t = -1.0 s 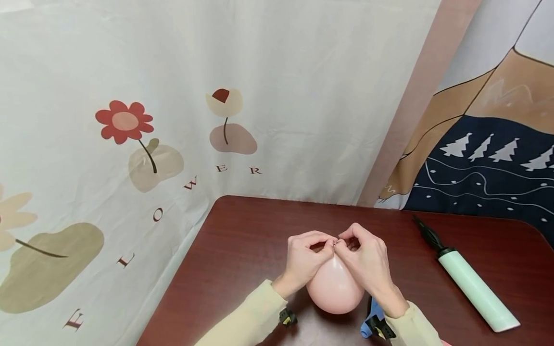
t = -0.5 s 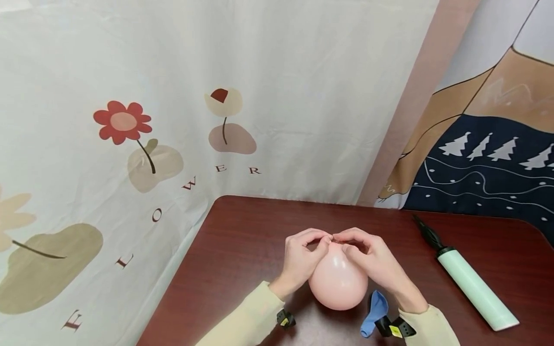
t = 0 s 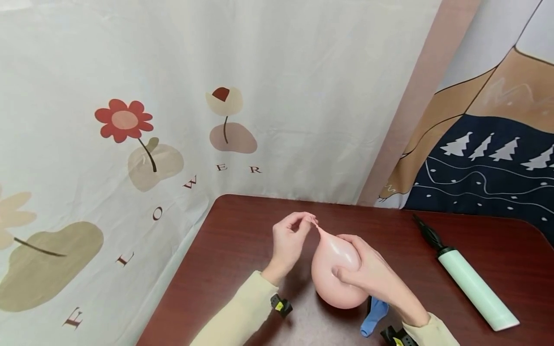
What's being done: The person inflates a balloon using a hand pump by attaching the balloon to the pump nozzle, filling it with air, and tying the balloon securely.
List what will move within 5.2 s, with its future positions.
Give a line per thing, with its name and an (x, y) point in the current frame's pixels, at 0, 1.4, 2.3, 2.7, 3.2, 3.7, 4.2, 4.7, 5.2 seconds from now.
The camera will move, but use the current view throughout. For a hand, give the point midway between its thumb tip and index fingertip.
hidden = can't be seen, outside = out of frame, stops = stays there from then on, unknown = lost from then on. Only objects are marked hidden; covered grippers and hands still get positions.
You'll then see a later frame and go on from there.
pink inflated balloon: (339, 272) (278, 228) (265, 219) (264, 215) (260, 211) (256, 214) (254, 218) (222, 224) (222, 224)
left hand: (311, 221) (267, 217) (251, 205) (249, 206) (243, 206) (235, 205) (241, 207) (259, 211) (347, 285)
right hand: (327, 250) (371, 233) (402, 234) (400, 236) (416, 240) (433, 242) (451, 246) (459, 247) (463, 253)

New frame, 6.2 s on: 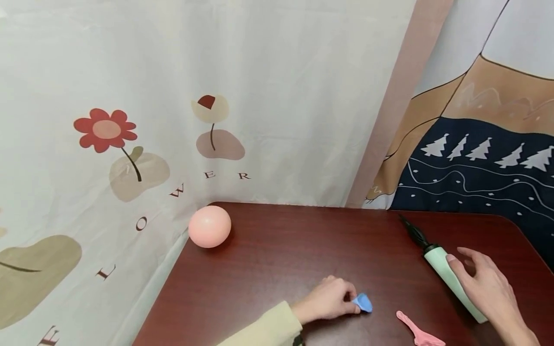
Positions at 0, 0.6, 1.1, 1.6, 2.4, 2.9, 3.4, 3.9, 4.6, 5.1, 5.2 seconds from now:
blue balloon: (363, 304) (319, 249) (292, 243) (294, 246) (295, 244) (294, 242) (294, 240) (295, 239) stops
mint green hand pump: (448, 273) (448, 273) (435, 273) (438, 271) (438, 268) (416, 271) (381, 282) (361, 294) (356, 297) (351, 293) (350, 292)
left hand: (349, 312) (315, 250) (290, 238) (293, 239) (293, 238) (291, 234) (291, 233) (293, 231) (297, 232) (305, 235) (305, 234)
right hand: (452, 252) (445, 251) (442, 254) (437, 262) (440, 269) (414, 265) (377, 276) (355, 292) (349, 297) (342, 292) (340, 290)

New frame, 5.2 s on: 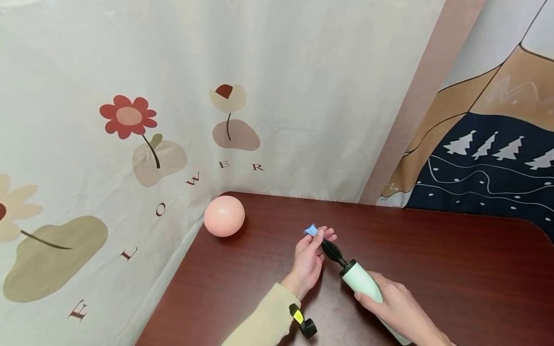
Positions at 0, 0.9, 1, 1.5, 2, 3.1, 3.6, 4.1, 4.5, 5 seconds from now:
blue balloon: (311, 231) (309, 216) (310, 217) (310, 217) (311, 216) (298, 214) (264, 195) (268, 191) (291, 194) (282, 198)
mint green hand pump: (364, 286) (357, 279) (357, 279) (356, 279) (357, 280) (344, 277) (342, 279) (355, 287) (341, 269) (333, 268)
left hand: (317, 229) (314, 220) (314, 221) (316, 225) (310, 216) (304, 222) (275, 210) (278, 205) (298, 214) (291, 213)
right hand: (351, 286) (344, 273) (344, 273) (343, 273) (344, 273) (333, 278) (339, 291) (353, 300) (334, 279) (328, 280)

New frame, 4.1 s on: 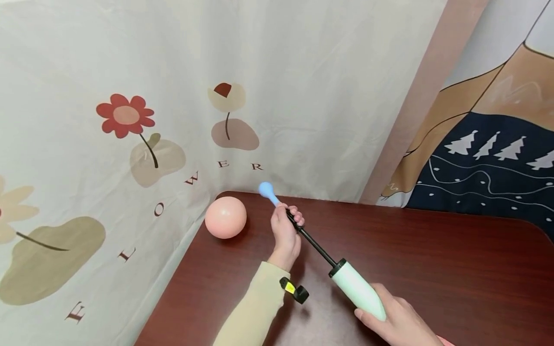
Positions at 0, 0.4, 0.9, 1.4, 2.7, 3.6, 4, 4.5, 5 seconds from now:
blue balloon: (267, 191) (290, 194) (282, 198) (263, 186) (279, 181) (274, 184) (290, 191) (280, 184) (276, 181)
mint green hand pump: (355, 288) (341, 270) (333, 269) (343, 286) (336, 273) (345, 280) (339, 269) (342, 279) (349, 290)
left hand: (277, 205) (297, 214) (290, 213) (271, 203) (288, 203) (286, 205) (301, 212) (287, 204) (288, 203)
right hand: (353, 301) (334, 280) (328, 281) (339, 299) (330, 281) (339, 291) (331, 276) (337, 291) (344, 302)

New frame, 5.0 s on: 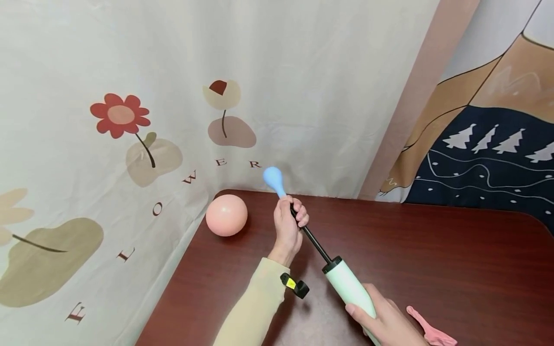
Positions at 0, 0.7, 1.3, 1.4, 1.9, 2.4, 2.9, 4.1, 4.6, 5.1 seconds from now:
blue balloon: (274, 179) (291, 174) (286, 178) (296, 182) (277, 180) (280, 187) (273, 181) (267, 178) (288, 188) (264, 176)
mint green hand pump: (348, 286) (336, 260) (349, 283) (349, 280) (337, 270) (342, 283) (335, 272) (340, 282) (335, 270) (339, 280)
left hand: (286, 201) (303, 201) (295, 202) (305, 209) (287, 202) (291, 210) (285, 205) (280, 203) (302, 217) (275, 199)
right hand: (343, 298) (330, 268) (345, 295) (343, 289) (332, 280) (337, 291) (331, 282) (338, 293) (330, 277) (335, 288)

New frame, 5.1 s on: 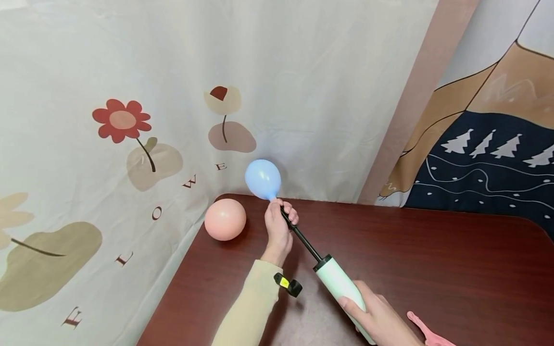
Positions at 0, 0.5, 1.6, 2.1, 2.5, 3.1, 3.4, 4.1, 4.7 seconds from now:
blue balloon: (263, 180) (283, 195) (282, 190) (269, 190) (285, 196) (267, 183) (267, 187) (282, 196) (250, 183)
mint green hand pump: (338, 284) (333, 276) (331, 274) (341, 289) (331, 277) (339, 289) (338, 289) (331, 278) (343, 287)
left hand: (274, 203) (297, 222) (292, 217) (285, 216) (296, 224) (277, 207) (280, 213) (293, 223) (266, 207)
right hand: (334, 293) (328, 284) (327, 283) (336, 297) (327, 284) (334, 299) (332, 299) (323, 286) (342, 303)

